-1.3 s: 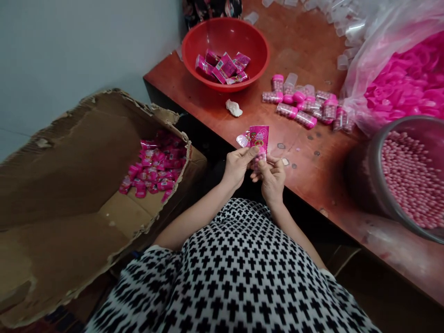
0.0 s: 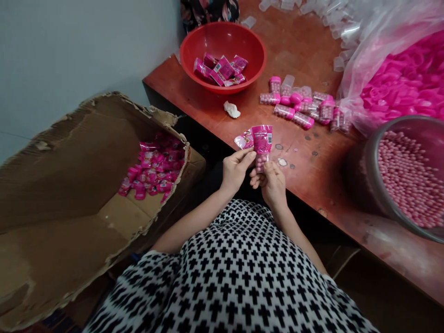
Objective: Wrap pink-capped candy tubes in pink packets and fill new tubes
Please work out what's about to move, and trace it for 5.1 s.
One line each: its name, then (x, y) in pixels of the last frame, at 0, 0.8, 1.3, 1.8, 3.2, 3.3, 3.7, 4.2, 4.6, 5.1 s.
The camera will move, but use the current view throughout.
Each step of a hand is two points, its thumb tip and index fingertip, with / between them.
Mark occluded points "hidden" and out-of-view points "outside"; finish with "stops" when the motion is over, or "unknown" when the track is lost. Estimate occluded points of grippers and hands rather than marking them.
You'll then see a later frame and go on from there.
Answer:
clear candy tube: (262, 163) (263, 160) (259, 158) (257, 164) (257, 171) (256, 173) (256, 176) (249, 179) (260, 164) (268, 152)
pink tube cap: (262, 149) (261, 151) (255, 149) (257, 153) (256, 160) (256, 162) (254, 165) (260, 162) (255, 148) (268, 136)
pink printed packet sleeve: (262, 140) (258, 142) (253, 141) (258, 143) (255, 147) (256, 150) (252, 154) (260, 152) (253, 138) (262, 129)
left hand: (256, 153)/(258, 150) (255, 157)/(255, 161) (247, 151)/(250, 154) (252, 152)/(255, 157) (253, 150)/(249, 154) (255, 152)/(250, 155) (253, 154)/(247, 159) (258, 149)/(252, 157) (251, 138)/(247, 145) (259, 123)/(260, 132)
right hand: (266, 161)/(259, 165) (261, 167)/(258, 163) (257, 166)/(258, 157) (260, 163)/(258, 156) (261, 167)/(257, 167) (260, 167)/(257, 167) (257, 170)/(255, 172) (250, 171)/(247, 176) (267, 158)/(262, 159) (272, 151)/(273, 148)

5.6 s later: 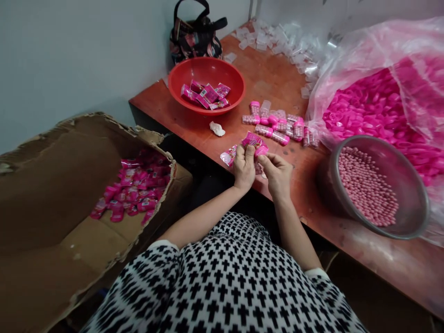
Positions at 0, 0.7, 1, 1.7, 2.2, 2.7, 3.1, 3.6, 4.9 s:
clear candy tube: (258, 168) (248, 201) (258, 188) (262, 175) (259, 172) (261, 171) (258, 175) (259, 172) (265, 171)
pink tube cap: (262, 151) (275, 184) (277, 170) (278, 184) (281, 181) (271, 173) (263, 176) (264, 172) (270, 162)
pink printed packet sleeve: (253, 142) (266, 174) (268, 158) (266, 153) (256, 153) (252, 152) (254, 155) (254, 153) (251, 152)
left hand: (254, 143)/(254, 150) (271, 177)/(269, 183) (272, 159)/(270, 170) (272, 149)/(260, 174) (259, 146)/(255, 170) (254, 150)/(259, 171) (258, 153)/(259, 172) (259, 153)/(259, 169) (258, 150)/(256, 160)
right hand: (261, 155)/(260, 159) (281, 183)/(277, 189) (280, 172)/(282, 180) (277, 183)/(282, 191) (279, 183)/(283, 177) (271, 179)/(271, 168) (263, 180)/(261, 171) (263, 176)/(262, 167) (270, 167)/(267, 161)

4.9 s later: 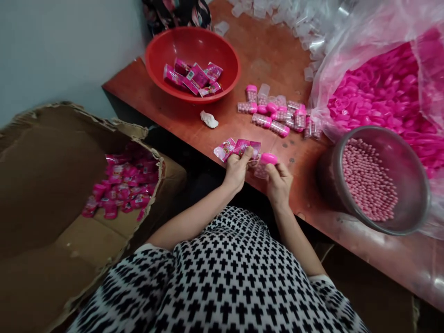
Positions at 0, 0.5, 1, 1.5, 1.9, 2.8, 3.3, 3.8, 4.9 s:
clear candy tube: (263, 169) (269, 163) (266, 163) (267, 169) (260, 184) (253, 179) (255, 176) (256, 176) (264, 175)
pink tube cap: (268, 159) (274, 152) (272, 151) (276, 158) (264, 173) (259, 168) (258, 166) stops
pink printed packet sleeve: (248, 149) (255, 160) (250, 163) (242, 159) (248, 156) (250, 152) (252, 152) (253, 151) (256, 152)
left hand: (256, 147)/(253, 156) (262, 174)/(259, 174) (241, 164)/(246, 166) (247, 155)/(241, 161) (247, 152)/(244, 157) (254, 151)/(250, 158) (255, 152)/(250, 159) (256, 154)/(249, 159) (267, 164)/(260, 165)
right hand: (268, 165)/(265, 158) (257, 159)/(267, 153) (254, 156)/(265, 152) (268, 162)/(269, 158) (261, 179)/(259, 174) (255, 174)/(255, 174) (255, 173)/(256, 175) (257, 172)/(255, 173) (262, 170)/(265, 166)

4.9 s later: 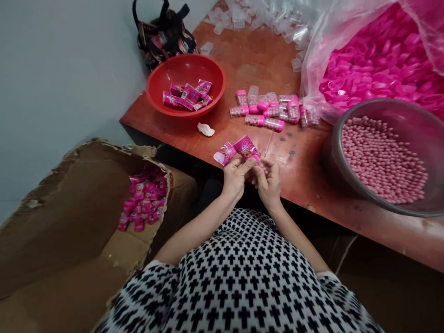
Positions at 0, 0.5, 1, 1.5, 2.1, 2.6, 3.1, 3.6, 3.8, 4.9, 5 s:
clear candy tube: (259, 170) (255, 171) (251, 170) (247, 168) (246, 169) (245, 170) (248, 172) (246, 171) (245, 172) (269, 160) (270, 161)
pink tube cap: (255, 160) (251, 160) (245, 161) (244, 159) (242, 160) (242, 160) (245, 160) (245, 162) (242, 162) (269, 151) (271, 152)
pink printed packet sleeve: (246, 149) (244, 149) (235, 151) (235, 151) (234, 149) (237, 149) (240, 150) (239, 152) (238, 154) (260, 162) (253, 158)
left hand: (256, 158)/(253, 162) (253, 160)/(251, 169) (249, 158)/(247, 167) (242, 156)/(242, 164) (246, 156)/(244, 163) (243, 160)/(244, 167) (245, 160)/(245, 169) (244, 160)/(243, 170) (244, 163)/(242, 172) (235, 153)/(237, 159) (246, 163)/(249, 166)
right hand: (256, 166)/(260, 162) (256, 167)/(258, 163) (248, 174)/(252, 163) (247, 172)/(252, 164) (243, 172)/(249, 162) (247, 169)/(252, 166) (249, 169)/(254, 166) (245, 171)/(251, 167) (244, 170)/(250, 167) (264, 158)/(264, 159) (261, 159)/(262, 158)

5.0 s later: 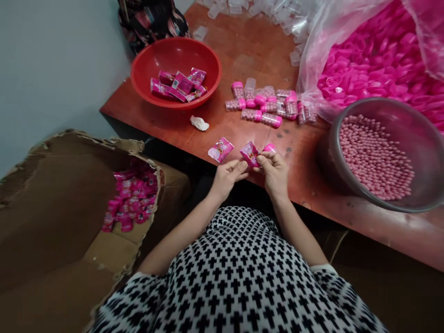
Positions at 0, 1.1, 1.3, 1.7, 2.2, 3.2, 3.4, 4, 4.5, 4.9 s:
clear candy tube: (268, 158) (267, 176) (259, 175) (252, 173) (250, 169) (248, 156) (249, 156) (245, 157) stops
pink tube cap: (270, 149) (276, 173) (266, 181) (260, 179) (256, 179) (254, 165) (254, 164) (251, 162) stops
pink printed packet sleeve: (250, 154) (234, 158) (238, 158) (240, 158) (243, 159) (246, 154) (247, 153) (242, 156) (243, 151) (243, 151)
left hand: (244, 160)/(246, 163) (230, 150)/(229, 153) (234, 150)/(233, 153) (236, 149)/(236, 151) (240, 149)/(240, 152) (255, 160)/(252, 162) (255, 160)/(253, 162) (254, 163)/(250, 167) (248, 158)/(250, 162) (248, 156)/(249, 161)
right hand: (259, 156)/(260, 155) (271, 176)/(271, 169) (260, 178)/(261, 176) (255, 176)/(257, 173) (252, 175)/(255, 175) (255, 168)/(260, 165) (255, 165)/(260, 164) (252, 165)/(255, 166) (253, 165)/(254, 155) (251, 165)/(251, 153)

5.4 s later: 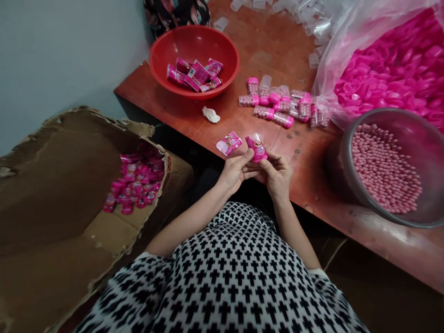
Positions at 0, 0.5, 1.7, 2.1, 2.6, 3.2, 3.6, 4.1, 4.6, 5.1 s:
clear candy tube: (258, 149) (254, 152) (234, 137) (225, 139) (230, 140) (233, 140) stops
pink tube cap: (260, 157) (258, 158) (236, 136) hidden hidden hidden hidden hidden hidden hidden
pink printed packet sleeve: (257, 146) (252, 149) (233, 137) (224, 138) (230, 139) (233, 139) stops
pink printed packet sleeve: (229, 143) (229, 143) (226, 141) (225, 154) (223, 147) (233, 142) (220, 146) (231, 149) (246, 149) (244, 152)
pink-capped candy tube: (283, 119) (283, 119) (283, 119) (283, 119) (283, 119) (283, 119) (283, 119) (280, 134) stops
left hand: (258, 153)/(260, 160) (257, 155)/(258, 161) (233, 145)/(233, 138) (222, 141)/(225, 145) (225, 143)/(222, 148) (234, 139)/(232, 144) (220, 141)/(219, 144) (231, 145)/(229, 149) (247, 148)/(247, 152) (246, 150)/(243, 154)
right hand: (262, 160)/(265, 154) (258, 161)/(260, 155) (236, 136)/(242, 132) (227, 139)/(233, 126) (231, 135)/(232, 130) (248, 125)/(249, 120) (246, 131)/(248, 124) (289, 134)/(279, 132) (249, 146)/(255, 137) (263, 136)/(274, 134)

